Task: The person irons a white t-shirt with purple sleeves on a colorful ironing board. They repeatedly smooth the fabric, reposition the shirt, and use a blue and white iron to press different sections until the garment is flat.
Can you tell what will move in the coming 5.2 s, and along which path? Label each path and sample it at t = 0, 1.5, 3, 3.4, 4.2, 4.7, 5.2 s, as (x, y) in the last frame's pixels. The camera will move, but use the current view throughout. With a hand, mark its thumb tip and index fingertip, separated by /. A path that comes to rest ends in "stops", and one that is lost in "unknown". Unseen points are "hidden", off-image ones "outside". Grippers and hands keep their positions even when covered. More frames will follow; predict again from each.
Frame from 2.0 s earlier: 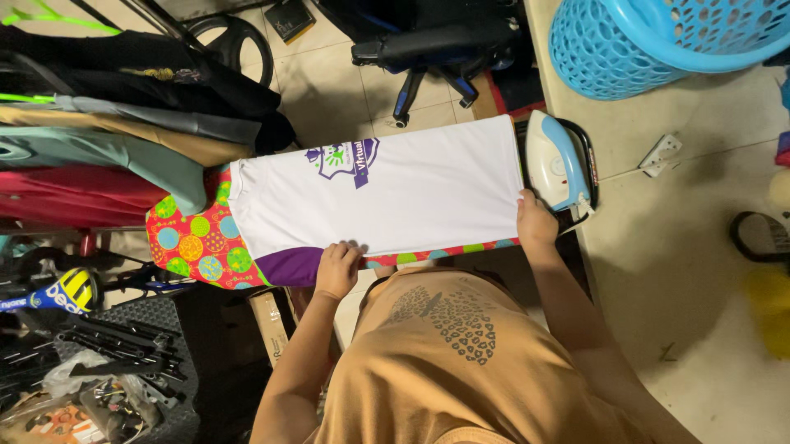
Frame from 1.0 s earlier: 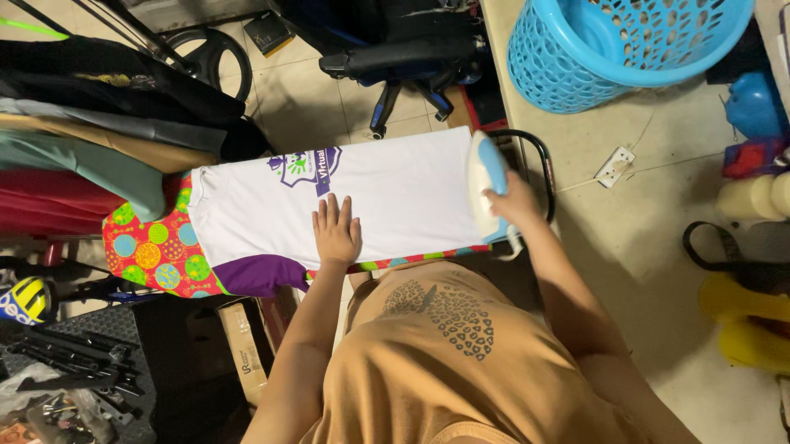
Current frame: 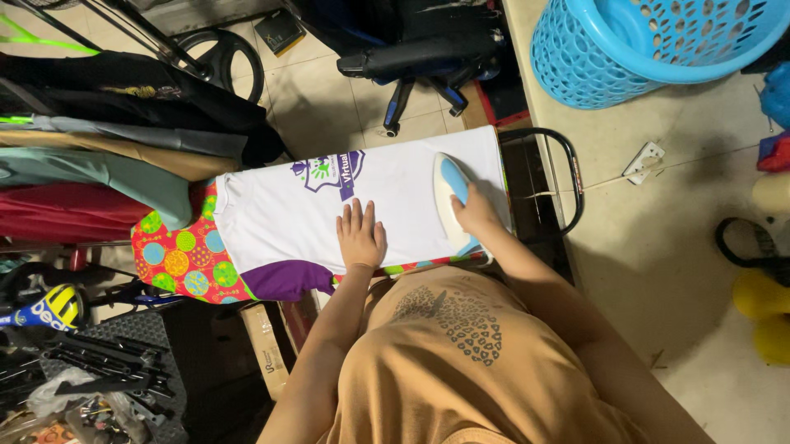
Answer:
blue and white iron: (456, 202) (498, 204) (465, 192) (445, 159) (415, 177) (391, 206) (397, 190)
left hand: (378, 225)/(370, 202) (379, 223)/(370, 201) (378, 226)/(370, 203) (377, 225)/(369, 202) (376, 228)/(367, 205) (346, 245)/(334, 223) (346, 245)/(335, 223)
right hand: (453, 198)/(469, 187) (497, 197)/(509, 196) (462, 185)/(476, 173) (438, 148)/(449, 149) (406, 171)/(417, 160) (382, 203)/(384, 175) (384, 183)/(398, 173)

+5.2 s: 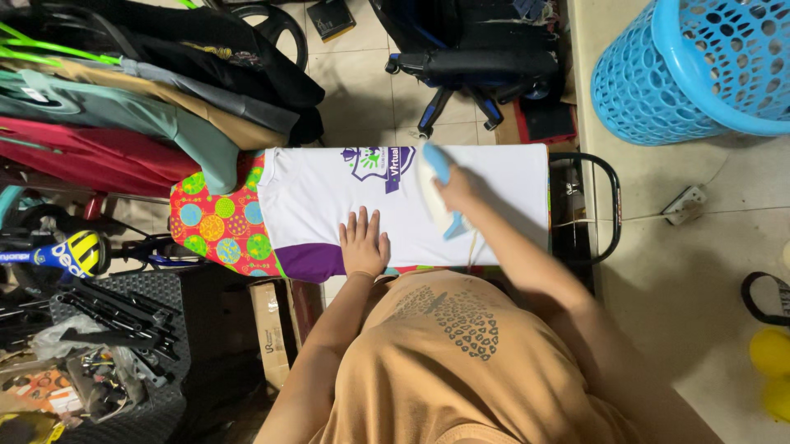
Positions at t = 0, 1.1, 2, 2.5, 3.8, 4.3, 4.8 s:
blue and white iron: (438, 189) (437, 245) (529, 205) (533, 196) (463, 225) (426, 197) (374, 213)
left hand: (383, 235)/(375, 211) (393, 227)/(387, 203) (448, 237)/(445, 211) (449, 237)/(445, 212) (376, 239)/(369, 215) (333, 235)/(322, 213) (284, 228)/(257, 217)
right hand: (431, 180)/(445, 172) (438, 251)/(445, 238) (528, 198)/(538, 196) (533, 186)/(543, 184) (460, 223)/(473, 210) (419, 188)/(432, 176) (366, 209)/(373, 191)

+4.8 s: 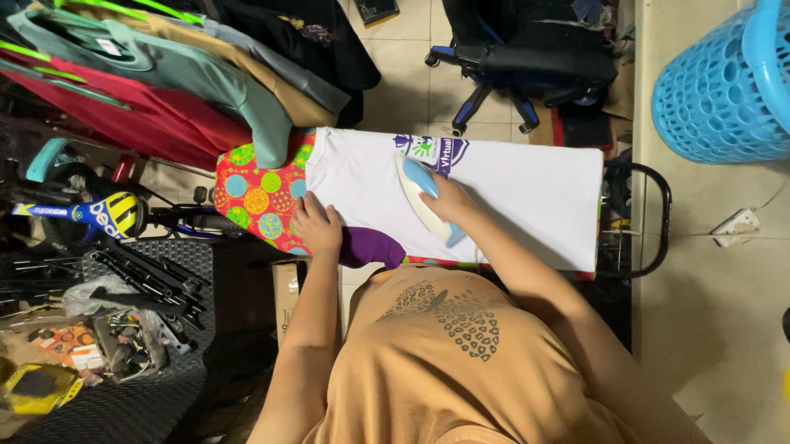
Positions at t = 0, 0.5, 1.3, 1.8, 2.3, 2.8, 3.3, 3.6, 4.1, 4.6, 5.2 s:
blue and white iron: (427, 200) (425, 221) (391, 185) (367, 183) (413, 205) (373, 169) (378, 156) (399, 173) (402, 160) (389, 191) (354, 196)
left hand: (330, 206)/(306, 192) (320, 190)/(308, 196) (313, 180)/(310, 188) (313, 180)/(311, 187) (316, 184)/(310, 188) (316, 184)/(308, 188) (316, 185)/(308, 188) (315, 185)/(308, 188) (316, 186)/(308, 190) (313, 179)/(311, 192) (327, 228)/(320, 231)
right hand: (421, 195)/(427, 178) (422, 221)/(430, 201) (387, 182)/(391, 161) (359, 181)/(367, 167) (408, 203)/(416, 186) (366, 163)/(379, 149) (369, 147)/(381, 140) (393, 164)/(402, 151) (395, 151)/(406, 143) (383, 191)/(384, 175) (349, 199)/(353, 190)

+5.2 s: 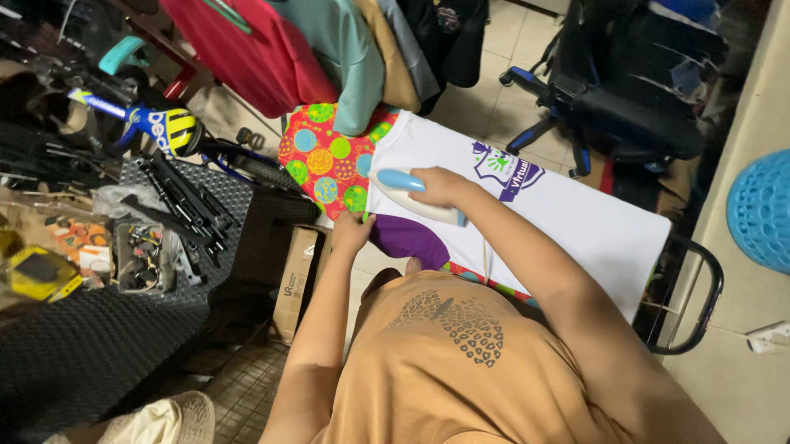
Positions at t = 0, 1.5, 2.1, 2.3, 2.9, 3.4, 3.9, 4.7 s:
blue and white iron: (417, 195) (415, 192) (484, 248) (460, 247) (506, 262) (472, 265) (462, 244) (560, 276)
white t-shirt with purple sleeves: (506, 218) (506, 220) (502, 220) (505, 226) (506, 228) (509, 229) (506, 231) (507, 236)
left hand: (374, 216)/(363, 216) (370, 217)/(361, 214) (364, 212)/(358, 212) (369, 212)/(359, 217) (428, 271)/(428, 264) (426, 273)/(426, 268) (425, 275)/(426, 270) (468, 255)/(474, 228)
right hand: (413, 197)/(416, 189) (407, 188)/(417, 176) (480, 249)/(487, 239) (455, 247)/(461, 231) (500, 262)/(507, 247) (468, 268)/(478, 253) (460, 241)/(472, 228) (562, 268)/(576, 261)

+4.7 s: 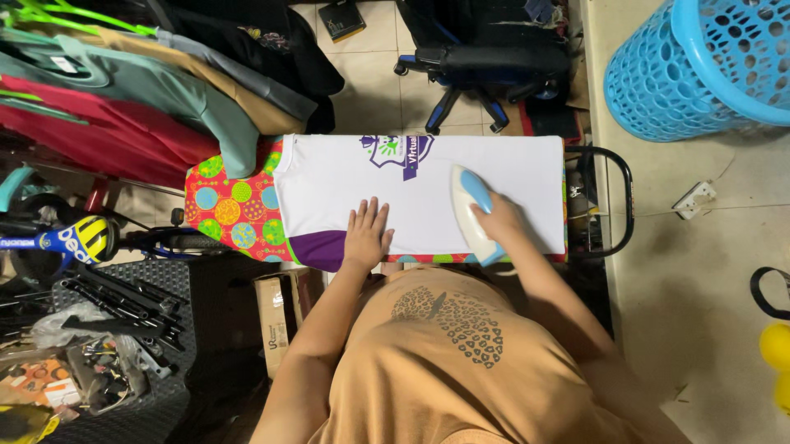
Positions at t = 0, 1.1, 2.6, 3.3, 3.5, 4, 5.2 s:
blue and white iron: (475, 215) (447, 179) (348, 183) (358, 171) (369, 186) (367, 225) (313, 223)
white t-shirt with purple sleeves: (417, 200) (417, 200) (418, 187) (418, 185) (421, 183) (424, 178) (408, 182)
left hand: (390, 231)/(385, 204) (383, 230)/(377, 205) (302, 229)/(289, 227) (297, 215)/(293, 220) (297, 188)/(289, 187) (306, 162)/(298, 146) (268, 228)/(267, 228)
right hand: (472, 207)/(485, 196) (437, 172)/(450, 166) (337, 178)/(345, 160) (346, 167)/(356, 158) (358, 182)/(371, 176) (359, 229)/(368, 211) (303, 226)/(309, 211)

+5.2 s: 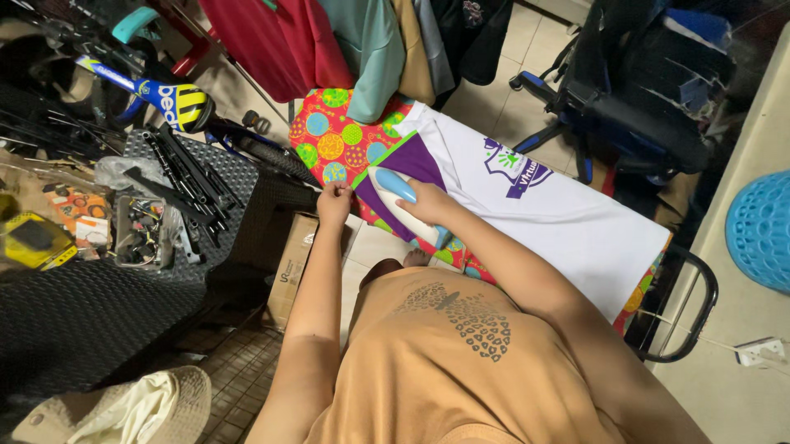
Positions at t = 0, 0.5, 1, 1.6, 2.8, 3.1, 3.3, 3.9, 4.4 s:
blue and white iron: (406, 205) (388, 206) (409, 209) (417, 199) (468, 216) (458, 235) (441, 229) (434, 218) (395, 216)
white t-shirt with purple sleeves: (513, 212) (514, 210) (512, 212) (516, 213) (516, 224) (518, 228) (521, 234) (521, 231) (514, 224)
left hand: (350, 185)/(349, 184) (334, 196)/(332, 195) (359, 188)/(347, 186) (364, 187)/(351, 185) (346, 233)/(342, 225) (353, 259)/(351, 260) (357, 269)/(354, 271) (363, 272)/(356, 279) (368, 224)/(354, 220)
right hand: (398, 203)/(406, 192) (378, 204)/(387, 189) (403, 206)/(416, 193) (409, 195)/(425, 178) (460, 213)/(470, 208) (447, 234)/(453, 221) (437, 232)/(441, 220) (433, 221)/(433, 205) (394, 217)/(397, 202)

